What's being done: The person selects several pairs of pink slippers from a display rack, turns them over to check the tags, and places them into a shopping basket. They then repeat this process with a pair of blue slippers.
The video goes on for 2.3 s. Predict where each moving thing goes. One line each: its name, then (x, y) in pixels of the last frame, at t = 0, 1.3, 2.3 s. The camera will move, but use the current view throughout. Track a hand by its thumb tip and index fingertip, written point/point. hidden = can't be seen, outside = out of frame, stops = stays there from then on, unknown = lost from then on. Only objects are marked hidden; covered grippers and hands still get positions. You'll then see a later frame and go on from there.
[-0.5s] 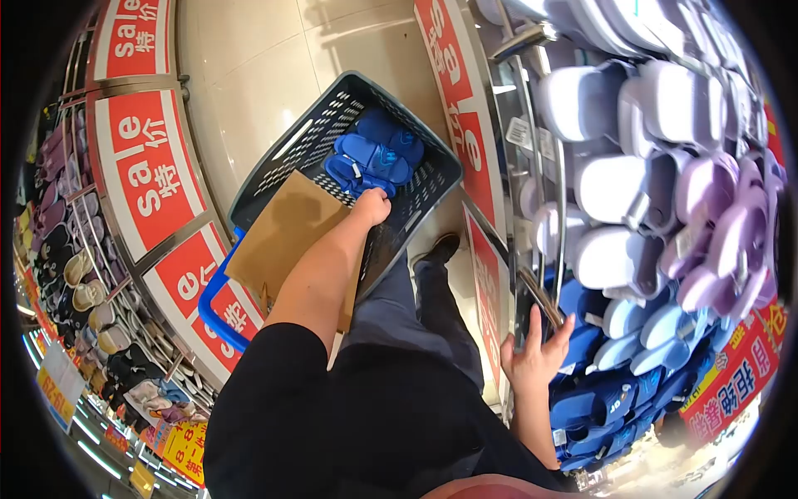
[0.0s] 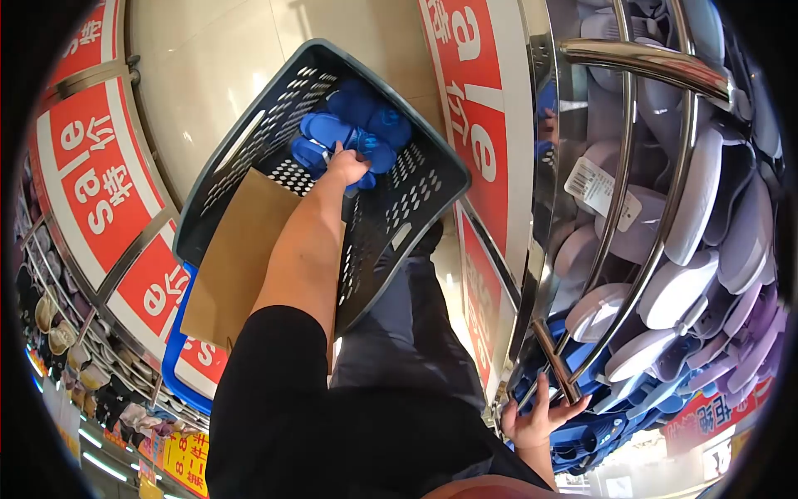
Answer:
pair of blue slippers: (327, 147) outside outside
left hand: (369, 164)/(361, 160) outside outside/(618, 493)
right hand: (517, 401)/(544, 375) (523, 450)/(563, 436) outside

